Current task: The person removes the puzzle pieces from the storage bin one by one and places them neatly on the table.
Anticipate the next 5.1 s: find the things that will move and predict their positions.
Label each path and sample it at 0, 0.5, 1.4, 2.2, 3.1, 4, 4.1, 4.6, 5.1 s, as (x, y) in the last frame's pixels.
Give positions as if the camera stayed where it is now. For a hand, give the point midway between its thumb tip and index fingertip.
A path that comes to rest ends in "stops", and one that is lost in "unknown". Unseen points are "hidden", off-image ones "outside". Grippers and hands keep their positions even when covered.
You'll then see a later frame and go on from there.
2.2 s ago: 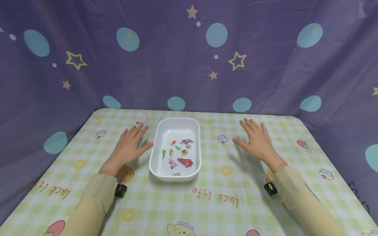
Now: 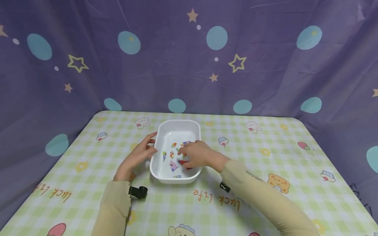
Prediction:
large red puzzle piece: (184, 163) (184, 162) (183, 162) (182, 158) (194, 141) (212, 136) (214, 136) (218, 136) (219, 136)
right hand: (176, 161) (177, 167) (178, 166) (177, 161) (187, 143) (205, 138) (206, 138) (212, 137) (214, 138)

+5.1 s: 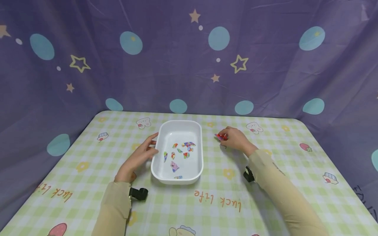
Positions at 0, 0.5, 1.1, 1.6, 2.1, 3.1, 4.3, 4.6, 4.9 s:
right hand: (215, 139) (215, 139) (215, 139) (213, 137) (202, 138) (177, 152) (170, 168) stops

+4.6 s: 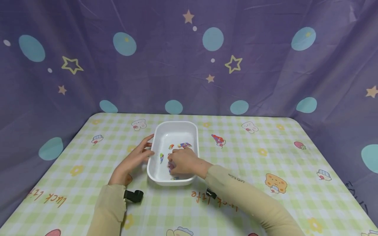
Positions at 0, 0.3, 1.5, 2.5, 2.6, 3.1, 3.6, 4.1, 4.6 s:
lilac puzzle piece: (171, 167) (171, 165) (171, 164) (176, 149) (178, 146) (189, 138) (204, 133) (214, 133) (222, 135)
right hand: (166, 169) (167, 171) (167, 168) (173, 151) (174, 149) (185, 140) (199, 133) (209, 134) (217, 135)

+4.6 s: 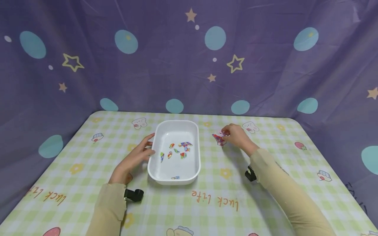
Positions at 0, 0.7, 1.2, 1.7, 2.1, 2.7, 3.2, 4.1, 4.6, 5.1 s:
right hand: (218, 135) (223, 137) (224, 138) (224, 138) (219, 133) (203, 132) (190, 132) (177, 146) (176, 153) (177, 155)

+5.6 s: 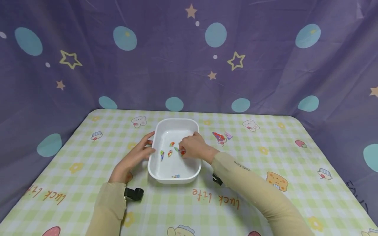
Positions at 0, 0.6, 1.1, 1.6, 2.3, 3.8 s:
small orange and green puzzle piece: (183, 152) (183, 152) (182, 149) (187, 139) (197, 133) (227, 131)
right hand: (178, 155) (180, 156) (177, 152) (181, 143) (191, 135) (220, 134)

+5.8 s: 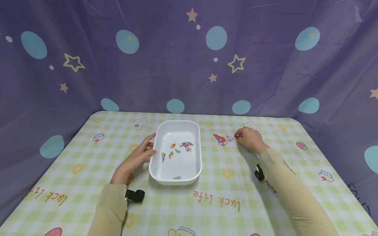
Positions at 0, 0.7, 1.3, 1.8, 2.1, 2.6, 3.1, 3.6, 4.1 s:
right hand: (232, 138) (221, 133) (204, 130) (192, 131) (186, 137) (182, 144) (182, 148) (183, 149) (183, 151)

